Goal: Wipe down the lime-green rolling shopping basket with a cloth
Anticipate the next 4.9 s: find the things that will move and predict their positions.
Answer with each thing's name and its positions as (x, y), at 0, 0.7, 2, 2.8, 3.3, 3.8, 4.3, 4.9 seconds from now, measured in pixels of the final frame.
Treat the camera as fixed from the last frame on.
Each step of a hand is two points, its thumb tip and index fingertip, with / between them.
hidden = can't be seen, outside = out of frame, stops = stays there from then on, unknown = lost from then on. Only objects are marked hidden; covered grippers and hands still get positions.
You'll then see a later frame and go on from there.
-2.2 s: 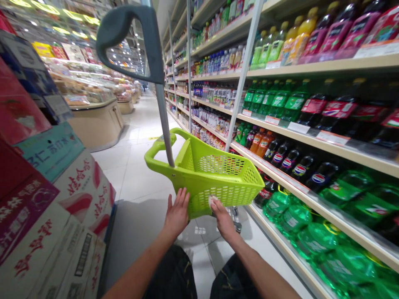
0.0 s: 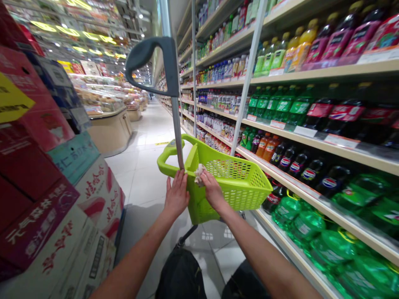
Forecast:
lime-green rolling shopping basket: (215, 181) (214, 177) (215, 178) (217, 176) (219, 177) (220, 172) stops
small white cloth: (199, 174) (224, 177) (238, 179) (190, 176) (184, 174) (200, 166) (208, 165) (215, 178)
left hand: (186, 190)/(187, 174) (195, 188)/(197, 172) (194, 191)/(196, 175) (178, 184)/(175, 167) (178, 184)/(179, 169) (187, 178)/(190, 169) (197, 179)/(197, 170) (194, 181)/(198, 168)
right hand: (201, 185)/(195, 174) (227, 186)/(221, 177) (242, 190)/(236, 181) (190, 190)/(182, 182) (192, 182)/(181, 172) (205, 174)/(195, 169) (213, 177)/(204, 168) (220, 194)/(214, 185)

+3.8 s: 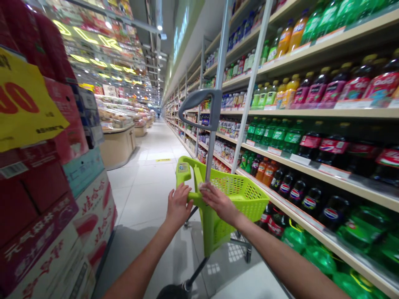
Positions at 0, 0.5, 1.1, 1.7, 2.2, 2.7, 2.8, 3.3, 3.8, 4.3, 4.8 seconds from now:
lime-green rolling shopping basket: (221, 195) (222, 195) (220, 193) (220, 188) (215, 191) (206, 191) (205, 191) (207, 192) (207, 189) (212, 193) (211, 193)
small white cloth: (203, 188) (210, 187) (217, 201) (222, 197) (224, 196) (231, 205) (228, 206) (211, 194) (229, 201) (225, 195) (241, 202)
left hand: (190, 199)/(192, 190) (199, 201)/(199, 191) (196, 202)/(200, 189) (216, 207)/(217, 195) (216, 205)/(212, 192) (236, 214)/(236, 197) (230, 212)/(231, 200) (210, 196)/(213, 194) (231, 206)/(231, 199) (222, 199)/(225, 194) (240, 205)/(242, 203)
right hand: (207, 196)/(198, 191) (215, 199)/(207, 190) (221, 218)/(215, 208) (225, 217)/(221, 202) (229, 215)/(222, 200) (241, 198)/(243, 183) (240, 198)/(241, 185) (228, 202)/(228, 188) (237, 204)/(237, 189) (242, 204)/(243, 190) (247, 204)/(249, 190)

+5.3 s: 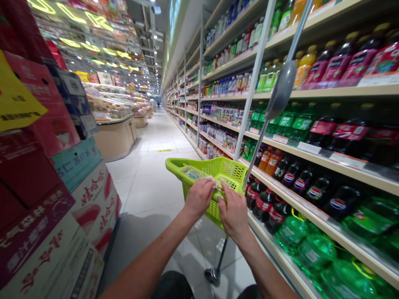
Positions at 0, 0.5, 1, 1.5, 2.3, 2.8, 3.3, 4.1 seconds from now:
lime-green rolling shopping basket: (211, 184) (218, 193) (223, 195) (215, 192) (203, 192) (203, 196) (207, 196) (212, 193)
small white cloth: (213, 183) (198, 178) (208, 178) (183, 174) (249, 191) (235, 192) (236, 189) (222, 183)
left hand: (215, 188)/(218, 186) (197, 176)/(200, 173) (204, 179)/(207, 175) (182, 172)/(184, 172) (252, 198)/(253, 196) (235, 195)/(236, 193) (237, 199)/(242, 193) (222, 186)/(224, 179)
right hand: (221, 197)/(220, 183) (259, 207)/(257, 194) (265, 205)/(263, 193) (255, 202)/(251, 191) (257, 194)/(257, 176) (252, 194)/(254, 177) (256, 197)/(260, 179) (262, 200)/(265, 182)

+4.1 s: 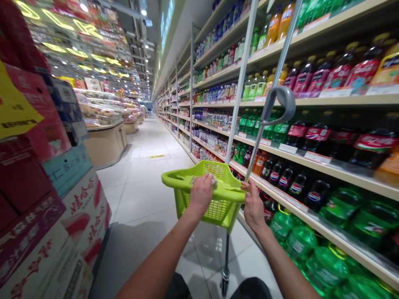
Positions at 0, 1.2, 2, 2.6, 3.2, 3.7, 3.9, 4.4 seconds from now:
small white cloth: (213, 181) (220, 186) (184, 175) (221, 182) (233, 186) (218, 181) (250, 190) (233, 189)
left hand: (213, 184)/(215, 178) (216, 188)/(220, 183) (182, 178)/(185, 172) (217, 184)/(221, 180) (231, 188)/(234, 180) (201, 194)/(198, 177) (202, 194)/(199, 179) (203, 197)/(199, 182)
right hand: (247, 193)/(249, 178) (225, 193)/(221, 184) (232, 192)/(229, 183) (237, 192)/(233, 182) (234, 192)/(230, 180) (216, 192)/(212, 185) (251, 192)/(247, 186) (237, 200)/(231, 190)

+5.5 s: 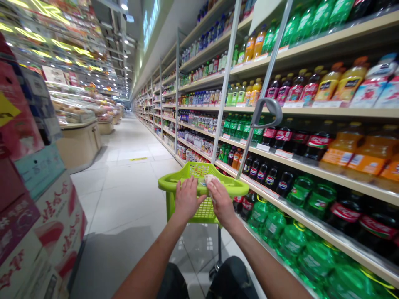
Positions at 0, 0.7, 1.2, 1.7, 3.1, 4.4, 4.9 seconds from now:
lime-green rolling shopping basket: (199, 192) (201, 199) (205, 197) (210, 200) (204, 198) (193, 205) (193, 207)
small white cloth: (209, 180) (225, 182) (219, 183) (215, 183) (225, 181) (227, 189) (232, 189)
left hand: (202, 193)/(196, 179) (195, 199)/(189, 186) (195, 195)/(191, 183) (200, 197)/(197, 185) (193, 201)/(191, 188) (199, 210)/(201, 195) (200, 219)/(203, 198)
right hand: (218, 196)/(210, 184) (227, 196)/(221, 182) (225, 199)/(216, 187) (222, 197)/(213, 185) (229, 196)/(223, 181) (229, 197)/(223, 189) (235, 201)/(229, 193)

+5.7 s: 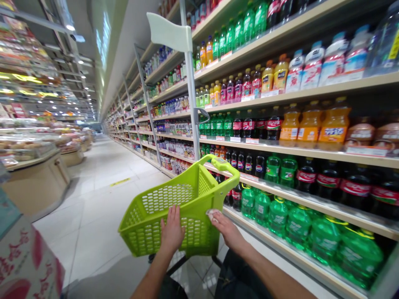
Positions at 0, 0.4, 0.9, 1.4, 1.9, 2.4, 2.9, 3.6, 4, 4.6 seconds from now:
lime-green rolling shopping basket: (181, 212) (181, 212) (181, 215) (182, 216) (185, 214) (186, 213) (187, 213) (184, 209) (188, 208) (193, 207)
small white cloth: (212, 214) (216, 208) (197, 198) (195, 203) (184, 208) (168, 211) (131, 235) (157, 228) (164, 218) (177, 237)
left hand: (180, 227)/(178, 207) (180, 229)/(180, 208) (171, 234)/(171, 213) (171, 237)/(173, 214) (161, 241)/(159, 220) (134, 252)/(134, 231) (113, 263)/(110, 239) (137, 246)/(143, 223) (148, 239)/(153, 219) (165, 234)/(166, 215)
right hand: (219, 223)/(210, 217) (224, 220)/(214, 213) (203, 206)/(194, 201) (202, 211)/(194, 207) (191, 218)/(183, 212) (175, 222)/(164, 216) (133, 249)/(128, 245) (161, 244)/(153, 240) (172, 233)/(163, 230) (188, 241)/(173, 240)

